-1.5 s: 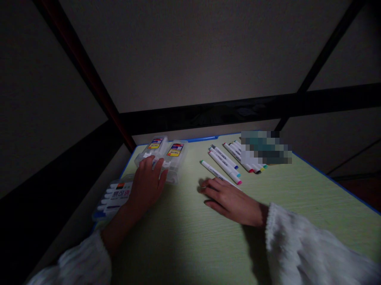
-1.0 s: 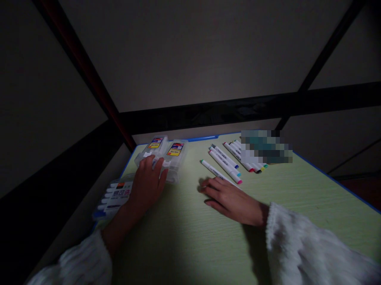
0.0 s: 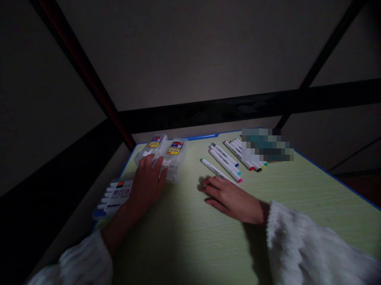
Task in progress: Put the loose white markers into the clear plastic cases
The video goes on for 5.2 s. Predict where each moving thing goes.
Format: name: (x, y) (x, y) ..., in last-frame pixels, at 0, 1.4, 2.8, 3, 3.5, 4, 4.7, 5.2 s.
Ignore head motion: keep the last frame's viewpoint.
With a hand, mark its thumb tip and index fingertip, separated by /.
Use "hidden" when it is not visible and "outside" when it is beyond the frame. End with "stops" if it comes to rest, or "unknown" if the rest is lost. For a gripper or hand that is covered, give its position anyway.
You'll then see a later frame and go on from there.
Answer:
clear plastic case with yellow label: (173, 159) (173, 159) (173, 159) (173, 159) (175, 159) (181, 162) (190, 168) (195, 175)
left hand: (165, 168)/(164, 159) (166, 168)/(163, 159) (166, 168)/(163, 158) (166, 168)/(164, 157) (169, 172)/(170, 162) (176, 178)/(180, 165) (187, 186)/(193, 175) (194, 194)/(200, 183)
right hand: (207, 202)/(200, 193) (207, 202)/(200, 193) (207, 201)/(200, 193) (207, 202)/(199, 193) (207, 202)/(199, 193) (207, 202)/(200, 194) (206, 195)/(211, 197) (206, 196)/(213, 185)

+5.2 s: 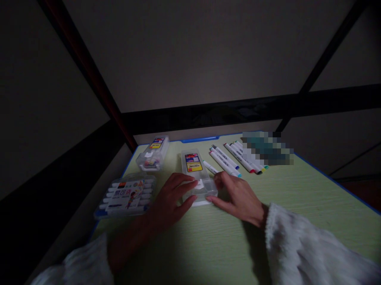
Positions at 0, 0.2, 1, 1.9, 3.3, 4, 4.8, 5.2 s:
clear plastic case with yellow label: (196, 177) (195, 179) (193, 185) (190, 188) (191, 180) stops
left hand: (195, 196)/(201, 184) (196, 198)/(199, 193) (197, 201)/(202, 196) (196, 206)/(200, 203) (188, 188)/(195, 179) (187, 190)/(196, 176) (190, 192)/(192, 171) (185, 189)/(181, 165)
right hand: (207, 197)/(213, 187) (206, 205)/(204, 188) (205, 215)/(201, 195) (205, 222)/(198, 199) (207, 202)/(201, 182) (209, 206)/(202, 195) (212, 213)/(205, 202) (211, 215)/(209, 208)

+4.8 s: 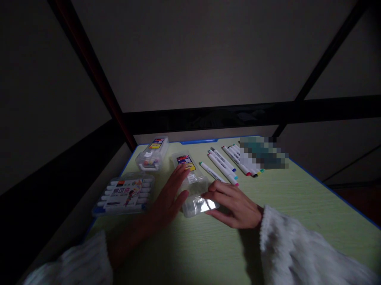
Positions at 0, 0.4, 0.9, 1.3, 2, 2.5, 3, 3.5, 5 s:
clear plastic case with yellow label: (190, 181) (191, 180) (189, 178) (189, 178) (187, 173) (187, 171) stops
white marker with green ends: (217, 177) (217, 177) (217, 177) (217, 177) (217, 177) (217, 177) (212, 173) (215, 175) (208, 166)
left hand: (188, 192)/(191, 171) (183, 189)/(180, 165) (183, 185)/(173, 166) (184, 186)/(171, 167) (191, 200)/(173, 170) (190, 199)/(172, 172) (186, 198)/(173, 170) (189, 203)/(201, 184) (190, 203)/(199, 184)
right hand: (209, 212)/(202, 201) (208, 214)/(206, 208) (209, 216)/(209, 214) (207, 214)/(212, 216) (205, 207)/(210, 210) (205, 204)/(209, 204) (221, 183)/(221, 185) (220, 183)/(224, 182) (220, 183)/(220, 185)

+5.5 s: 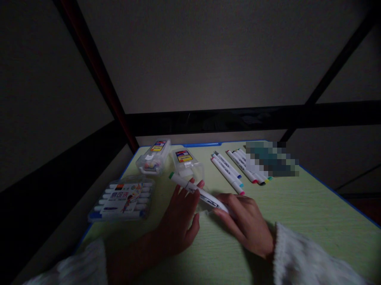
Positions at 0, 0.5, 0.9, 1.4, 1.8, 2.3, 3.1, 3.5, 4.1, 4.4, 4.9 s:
clear plastic case with yellow label: (189, 174) (189, 174) (189, 174) (189, 174) (189, 174) (189, 174) (192, 178) (195, 180) stops
white marker with green ends: (202, 195) (206, 197) (209, 201) (210, 205) (211, 213) (209, 207) (209, 200) (208, 200) (206, 198) (207, 197) (203, 193)
left hand: (194, 213)/(201, 192) (194, 213)/(198, 187) (195, 214)/(201, 190) (194, 215)/(200, 194) (196, 217)/(203, 197) (195, 214)/(203, 196) (203, 224)/(211, 224) (206, 230)/(213, 232) (207, 228)/(215, 225) (202, 223)/(211, 213) (200, 218)/(207, 201)
right hand: (217, 209)/(215, 207) (217, 211)/(214, 206) (217, 212)/(215, 208) (217, 217)/(214, 211) (216, 225)/(209, 213) (213, 222)/(208, 212) (215, 215)/(207, 205) (214, 217)/(206, 205) (211, 211)/(203, 199) (213, 209)/(208, 205) (213, 209)/(203, 200)

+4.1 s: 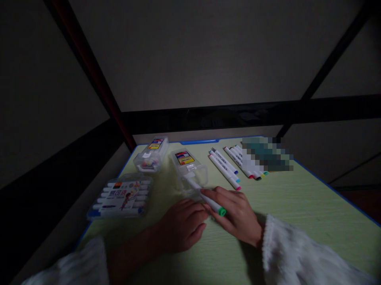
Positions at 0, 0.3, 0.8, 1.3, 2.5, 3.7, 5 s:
white marker with green ends: (202, 193) (203, 192) (199, 189) (198, 187) (196, 184) (194, 182) (191, 180)
left hand: (204, 222)/(211, 219) (199, 218)/(207, 207) (196, 213)/(203, 196) (196, 211)/(204, 194) (193, 206)/(201, 190) (193, 205)/(202, 191) (192, 205)/(199, 187)

